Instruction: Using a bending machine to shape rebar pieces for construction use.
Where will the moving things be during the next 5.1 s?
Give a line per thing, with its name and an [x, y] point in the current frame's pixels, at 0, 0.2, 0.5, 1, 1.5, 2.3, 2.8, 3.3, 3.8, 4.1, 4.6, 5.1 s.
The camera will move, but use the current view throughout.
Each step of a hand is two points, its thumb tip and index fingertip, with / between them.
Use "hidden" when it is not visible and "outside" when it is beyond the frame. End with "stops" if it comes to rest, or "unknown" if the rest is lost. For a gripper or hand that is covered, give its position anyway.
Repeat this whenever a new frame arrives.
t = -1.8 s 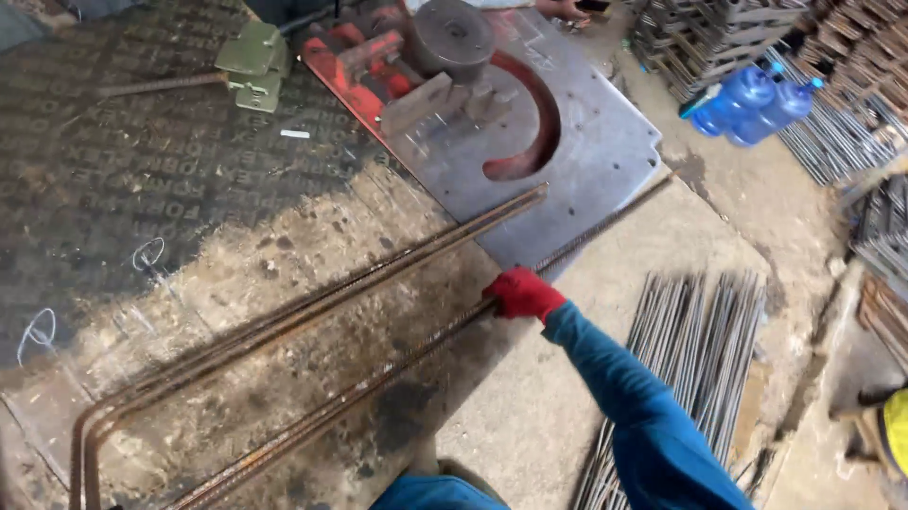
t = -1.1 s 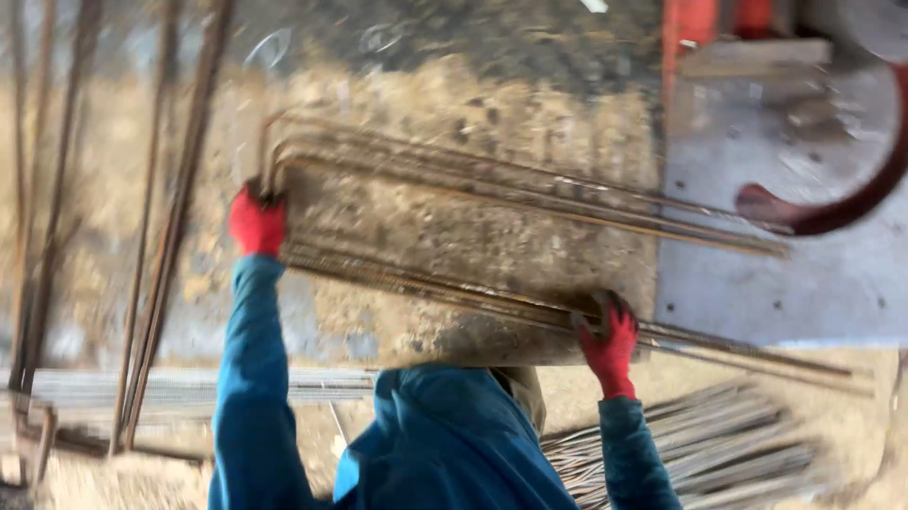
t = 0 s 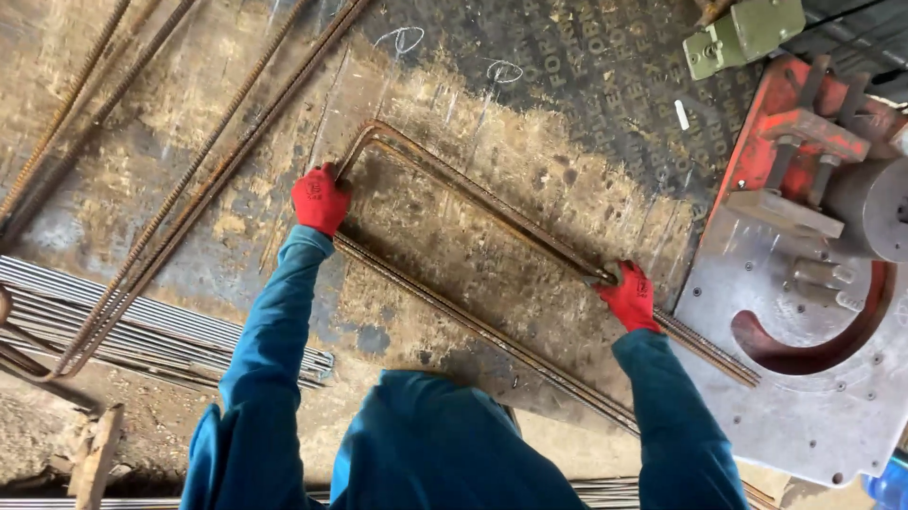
bundle of U-shaped rusty rebar: [553, 248] [558, 255] [555, 249] [566, 258] [564, 256] [555, 250] [563, 249] [548, 249] [543, 248] [540, 251] [563, 255] [566, 262]
left hand: [346, 183]/[335, 182] [342, 183]/[333, 183] [343, 181]/[334, 177] [336, 192]/[322, 192] [331, 190]/[316, 198] [340, 173]/[323, 186] [356, 194]/[335, 184] [337, 190]/[329, 180] [332, 204]/[316, 201] [439, 217]/[418, 205] [561, 258]/[568, 248] [561, 270]/[578, 250]
right hand: [588, 288]/[608, 264] [591, 292]/[604, 269] [596, 289]/[606, 272] [495, 342]/[516, 306] [483, 349]/[489, 319] [490, 336]/[493, 328] [484, 345]/[491, 330] [541, 383]/[551, 363] [544, 385]/[550, 384] [542, 388]/[549, 378] [540, 387]/[546, 370] [547, 387]/[549, 379]

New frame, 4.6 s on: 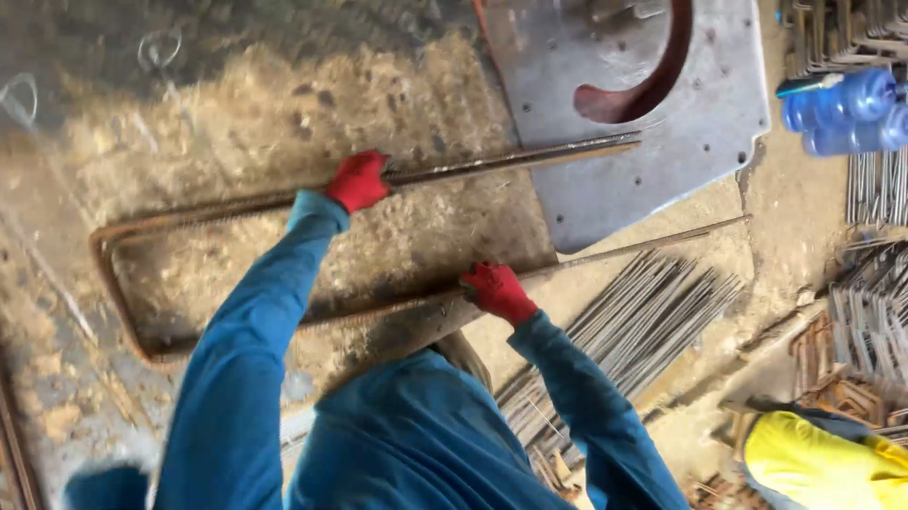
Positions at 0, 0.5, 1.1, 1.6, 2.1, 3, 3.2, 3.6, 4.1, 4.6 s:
bundle of U-shaped rusty rebar: [390, 181] [394, 189] [392, 189] [402, 197] [421, 184] [480, 60] [470, 61] [466, 72] [453, 77] [474, 46]
left hand: [389, 188]/[388, 173] [396, 199]/[395, 169] [393, 201]/[393, 178] [399, 207]/[398, 179] [399, 200]/[405, 182] [457, 78]/[464, 59] [460, 79]/[466, 60] [455, 92]/[464, 73] [461, 87]/[465, 74] [489, 54]/[477, 56]
right hand: [470, 300]/[463, 285] [470, 299]/[467, 293] [526, 236]/[521, 232] [605, 162]/[606, 144] [604, 146]/[602, 142] [669, 44]/outside [664, 33]/[668, 5] [666, 30]/[668, 22] [662, 59]/[661, 39] outside/[696, 1]

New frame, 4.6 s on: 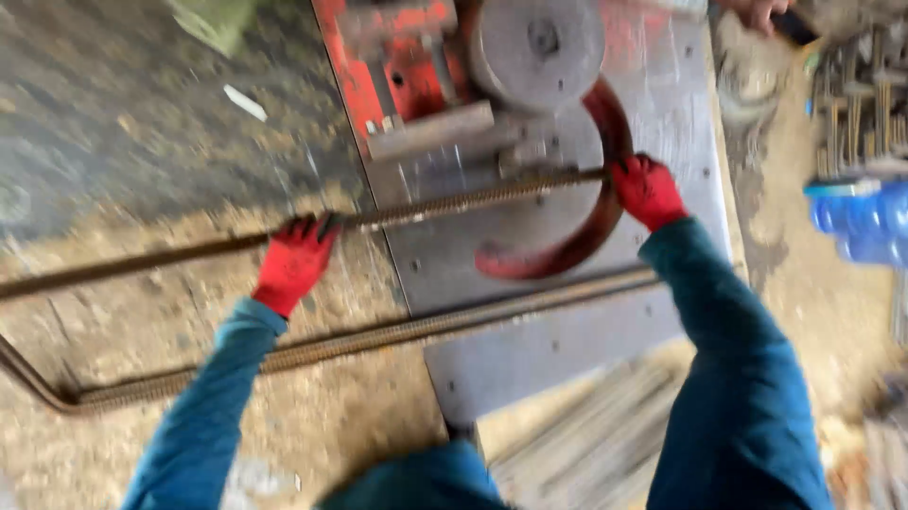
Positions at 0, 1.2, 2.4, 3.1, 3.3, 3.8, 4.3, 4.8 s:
bundle of U-shaped rusty rebar: [329, 227] [347, 225] [270, 237] [286, 231] [294, 235] [313, 224] [319, 222] [346, 238]
left hand: [338, 241]/[329, 240] [366, 358]/[358, 330] [80, 389]/[70, 393] [27, 381]/[38, 397] outside/[5, 397] [59, 401]/[70, 407] [66, 390]/[60, 420] [86, 386]/[84, 394]
right hand: [602, 175]/[615, 177] [548, 308]/[555, 281] [306, 382]/[288, 339] [286, 363]/[284, 348] [276, 380]/[273, 355] [308, 434]/[313, 418] [303, 439]/[307, 418] [412, 348]/[410, 361]

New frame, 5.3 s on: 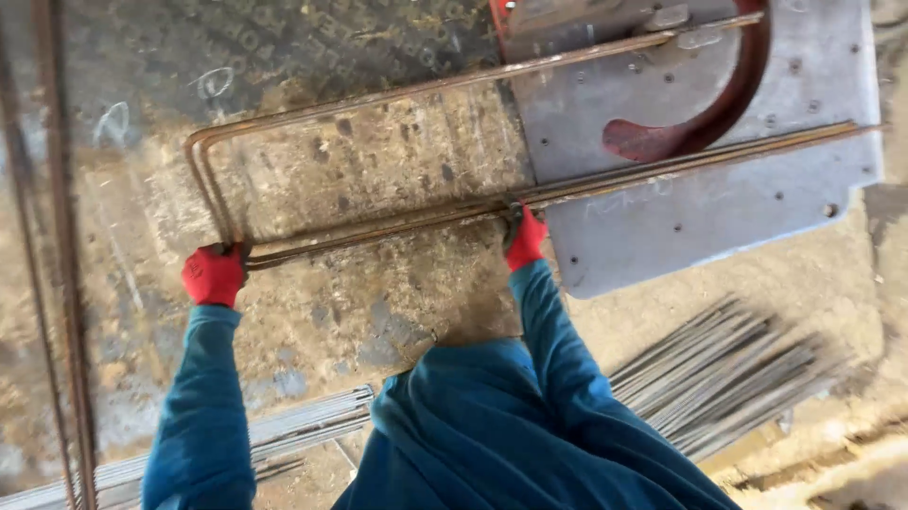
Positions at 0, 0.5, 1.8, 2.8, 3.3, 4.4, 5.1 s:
bundle of U-shaped rusty rebar: [475, 78] [466, 92] [450, 92] [452, 92] [451, 86] [444, 77] [442, 83]
left hand: [238, 241]/[234, 252] [243, 240]/[237, 251] [225, 166]/[213, 155] [225, 140]/[232, 140] [214, 128]/[219, 126] [220, 128]/[225, 109] [225, 122]/[229, 126]
right hand: [517, 194]/[516, 205] [516, 203]/[517, 208] [514, 203]/[518, 206] [493, 242]/[505, 213] [505, 212]/[493, 196] [527, 205]/[515, 185] [546, 201]/[527, 184]

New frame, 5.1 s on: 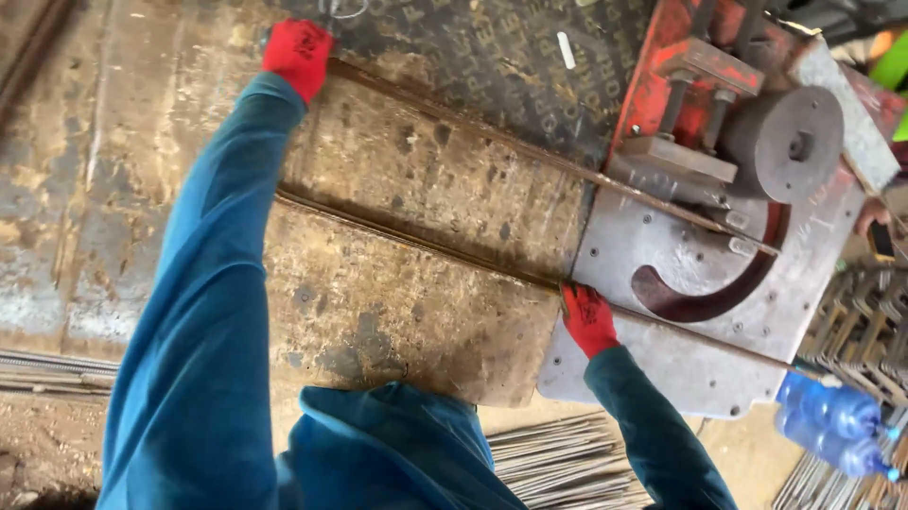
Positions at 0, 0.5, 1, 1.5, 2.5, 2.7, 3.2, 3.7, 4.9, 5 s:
bundle of U-shaped rusty rebar: [553, 160] [536, 150] [558, 156] [579, 186] [554, 163] [557, 162] [568, 176] [561, 171] [551, 168] [549, 161]
left hand: [320, 46]/[320, 50] [470, 264]/[481, 234] [490, 270]/[488, 261] [349, 167]/[299, 135] [293, 129]/[286, 128] [293, 126]/[287, 119] [330, 65]/[334, 57] [302, 123]/[278, 127] [284, 141]/[268, 138] [283, 140]/[268, 142]
right hand: [568, 306]/[562, 282] [567, 296]/[568, 298] [591, 293]/[589, 292] [584, 315]/[585, 300] [595, 317]/[593, 298] [595, 317]/[593, 296] [595, 317]/[595, 297] [592, 318]/[592, 298] [587, 314]/[589, 293] [589, 313]/[589, 291]

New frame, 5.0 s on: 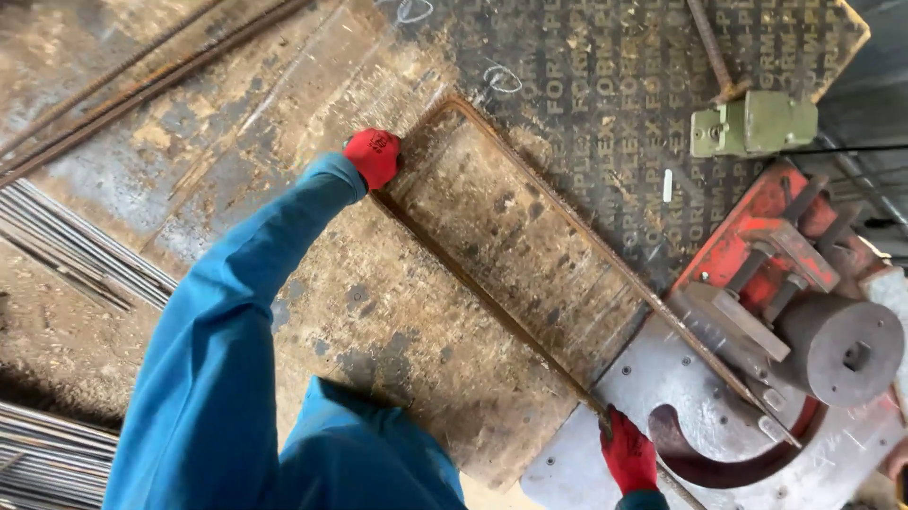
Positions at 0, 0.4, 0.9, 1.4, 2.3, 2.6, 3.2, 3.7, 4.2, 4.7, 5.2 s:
bundle of U-shaped rusty rebar: [621, 269] [612, 257] [623, 269] [623, 262] [617, 265] [624, 266] [608, 277] [639, 289] [636, 285] [628, 279] [618, 272]
left hand: [401, 157]/[387, 153] [402, 157]/[391, 158] [415, 163]/[409, 163] [427, 165]/[419, 165] [426, 172]/[428, 163] [430, 169]/[419, 166] [691, 201]/[705, 160] [622, 239]/[648, 217] [613, 249]/[617, 234] stops
right hand: [601, 426]/[609, 404] [595, 419]/[605, 410] [626, 437]/[621, 421] [616, 437]/[619, 417] [622, 414]/[633, 423] [607, 422]/[619, 442] [599, 431]/[600, 436] [614, 425]/[617, 436] [603, 432]/[611, 435] [599, 430]/[605, 424] [602, 439]/[605, 426]

